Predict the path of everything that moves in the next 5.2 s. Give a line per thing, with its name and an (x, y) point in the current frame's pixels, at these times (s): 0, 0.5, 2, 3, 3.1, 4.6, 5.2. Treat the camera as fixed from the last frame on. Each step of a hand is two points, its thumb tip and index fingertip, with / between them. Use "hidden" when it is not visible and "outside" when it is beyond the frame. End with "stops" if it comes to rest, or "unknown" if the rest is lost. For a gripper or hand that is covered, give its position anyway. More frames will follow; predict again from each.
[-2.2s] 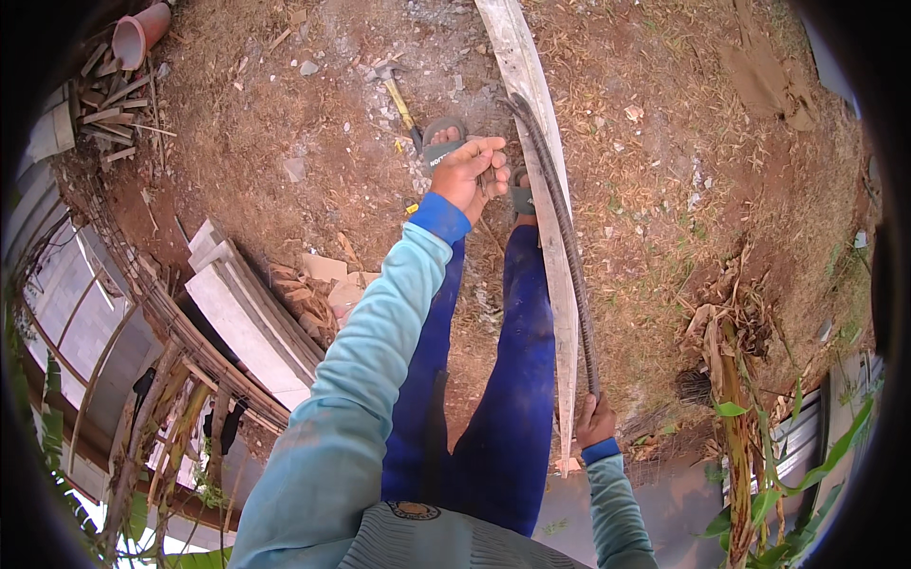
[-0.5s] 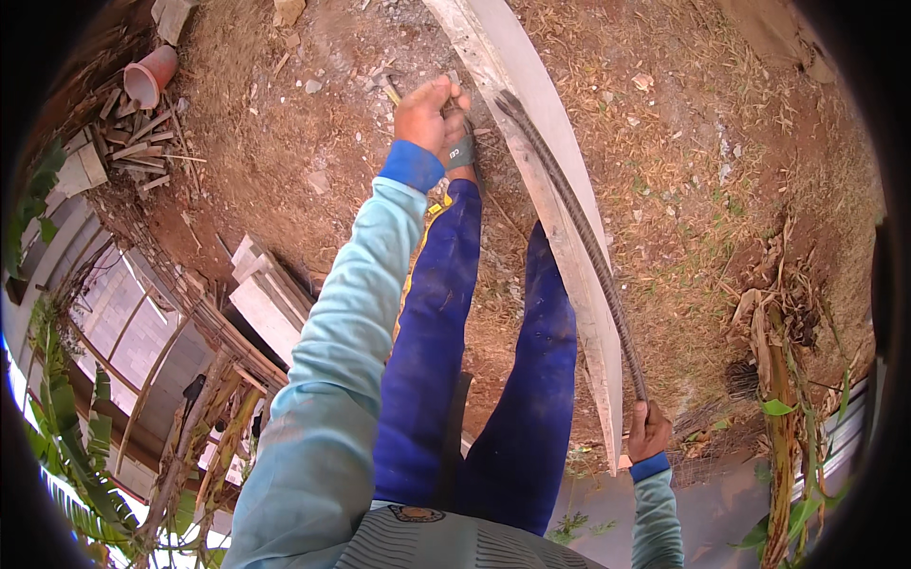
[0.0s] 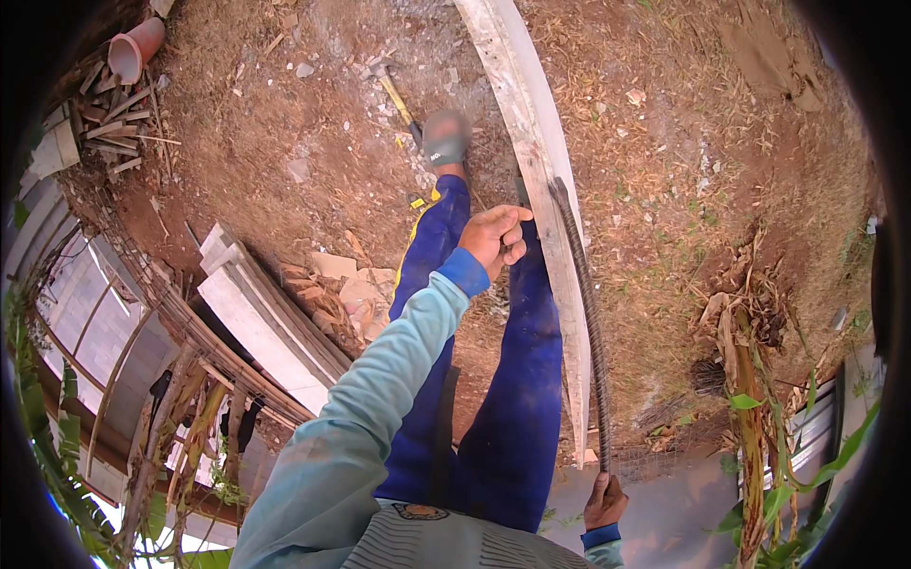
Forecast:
ribbed steel crowbar: (594, 320) (569, 306) (549, 244) (564, 250) (567, 246) (574, 372) (572, 370)
left hand: (514, 209)/(528, 215) (551, 231)/(550, 256) (521, 149)/(503, 159) (509, 147)/(509, 156) (505, 143)/(506, 151) (469, 308)/(479, 307) (513, 321)/(519, 329)
right hand: (603, 473)/(600, 490) (575, 482)/(573, 498) (596, 353)/(603, 346) (598, 355)/(603, 354) (599, 362)/(604, 361) (561, 489)/(561, 497) (561, 492)/(559, 498)

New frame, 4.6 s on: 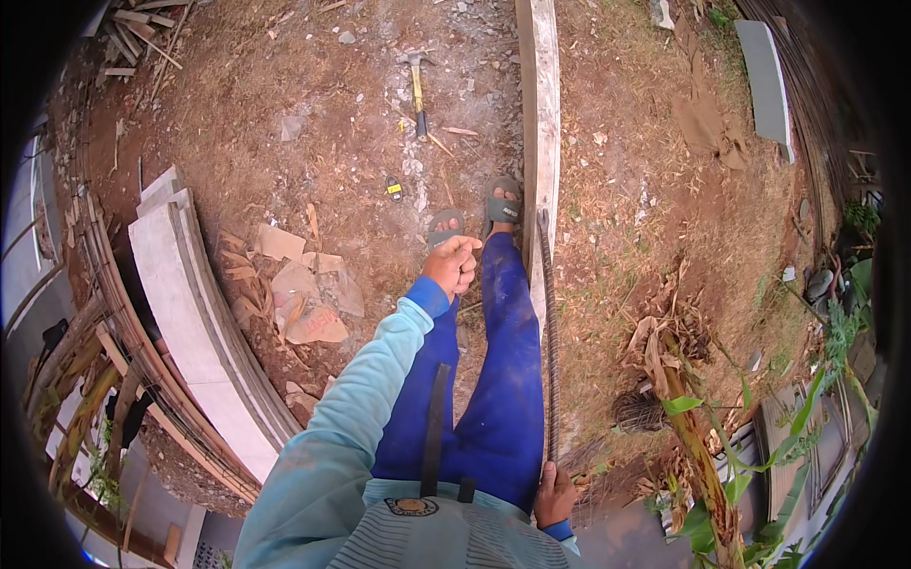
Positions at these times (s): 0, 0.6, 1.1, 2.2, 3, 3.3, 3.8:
left hand: (470, 244)/(478, 247) (506, 267)/(509, 277) (503, 261)/(503, 278) (554, 323)/(543, 344) (557, 322)/(553, 343) (553, 316)/(552, 338) (552, 316)/(541, 346)

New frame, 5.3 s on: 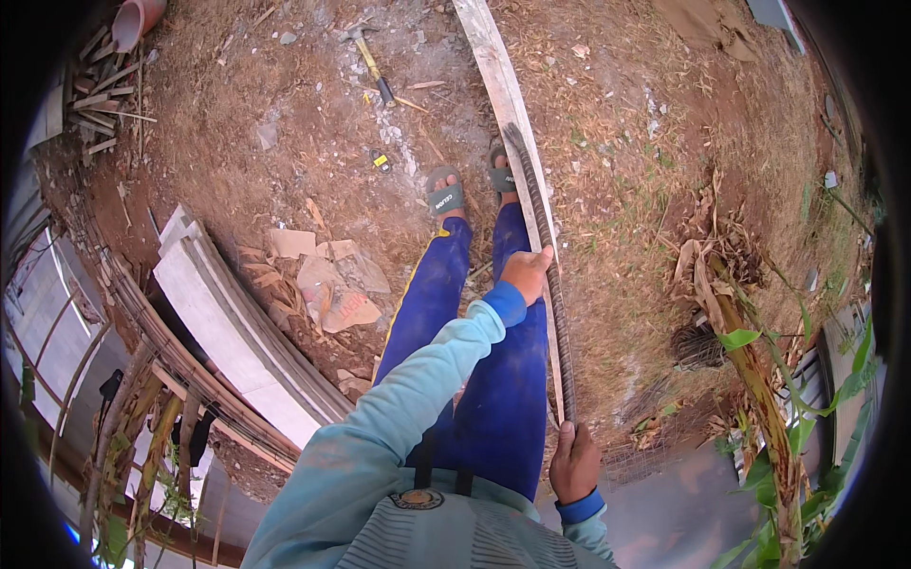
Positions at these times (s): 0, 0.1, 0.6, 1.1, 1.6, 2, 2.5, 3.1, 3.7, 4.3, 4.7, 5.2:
ribbed steel crowbar: (552, 267) (548, 262) (544, 251) (539, 252) (544, 255) (534, 251) (528, 249) (536, 245) (529, 242) (540, 229) (522, 237) (526, 246)
long pale wooden formwork panel: (518, 135) (518, 135) (518, 135) (518, 135) (518, 135) (518, 135) (518, 135) (518, 135) (526, 183) (538, 169) (530, 178) (531, 163)
left hand: (549, 248)/(549, 272) (545, 250)/(541, 277) (547, 251)/(538, 275) (540, 254)/(534, 274) (548, 251)/(536, 276) (541, 253)/(532, 273) (537, 255)/(524, 271) (544, 246)/(533, 257) (512, 209)/(511, 204) (540, 202)/(535, 202) (446, 141)/(455, 154) (489, 27)/(467, 54)
right hand: (565, 423)/(568, 435) (564, 408)/(566, 420) (563, 392)/(563, 402) (549, 386)/(546, 390) (571, 392)/(563, 404) (557, 378)/(552, 384) (549, 368)/(548, 373) (569, 361)/(571, 364) (565, 360)/(566, 365) (587, 339)/(591, 339) (560, 352)/(566, 353) (577, 357)/(587, 360)

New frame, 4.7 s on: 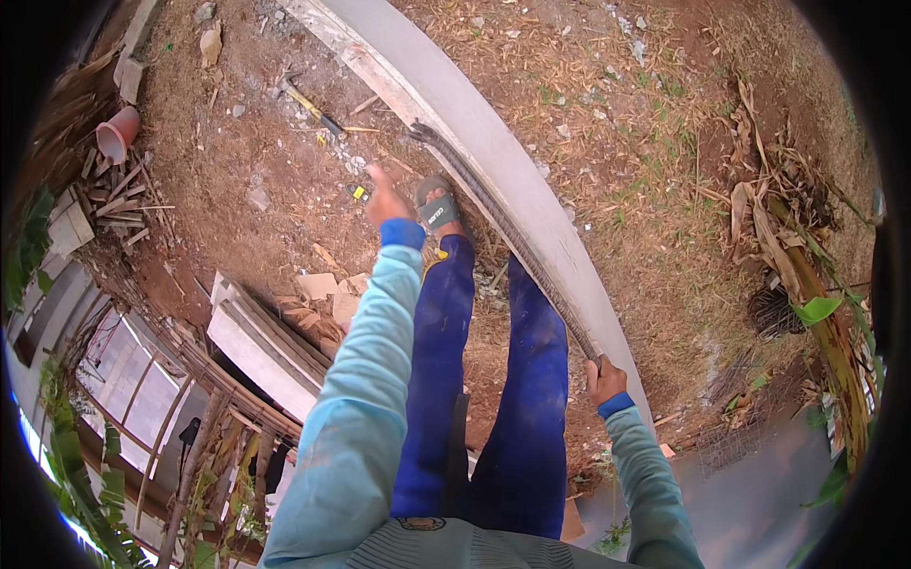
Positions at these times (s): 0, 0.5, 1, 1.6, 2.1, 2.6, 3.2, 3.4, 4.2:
ribbed steel crowbar: (518, 235) (524, 245) (518, 240) (500, 241) (494, 240) (535, 229) (582, 212) (579, 208) (619, 229)
long pale wooden formwork panel: (491, 168) (472, 153) (470, 147) (463, 141) (464, 134) (448, 122) stops
left hand: (368, 167)/(397, 171) (347, 30)/(351, 67) (341, 27)/(348, 66) (331, 35)/(350, 67) (328, 33)/(348, 64) (329, 118)/(350, 123) (383, 251)/(388, 245) (378, 247)/(383, 243) (345, 151)/(352, 146)
right hand: (585, 366)/(596, 364) (604, 371)/(619, 373) (604, 367)/(614, 362) (606, 342)/(609, 331) (603, 331)/(603, 319) (618, 330)/(617, 318) (621, 314)/(630, 317) (616, 315)/(626, 317) (625, 327)/(630, 338)

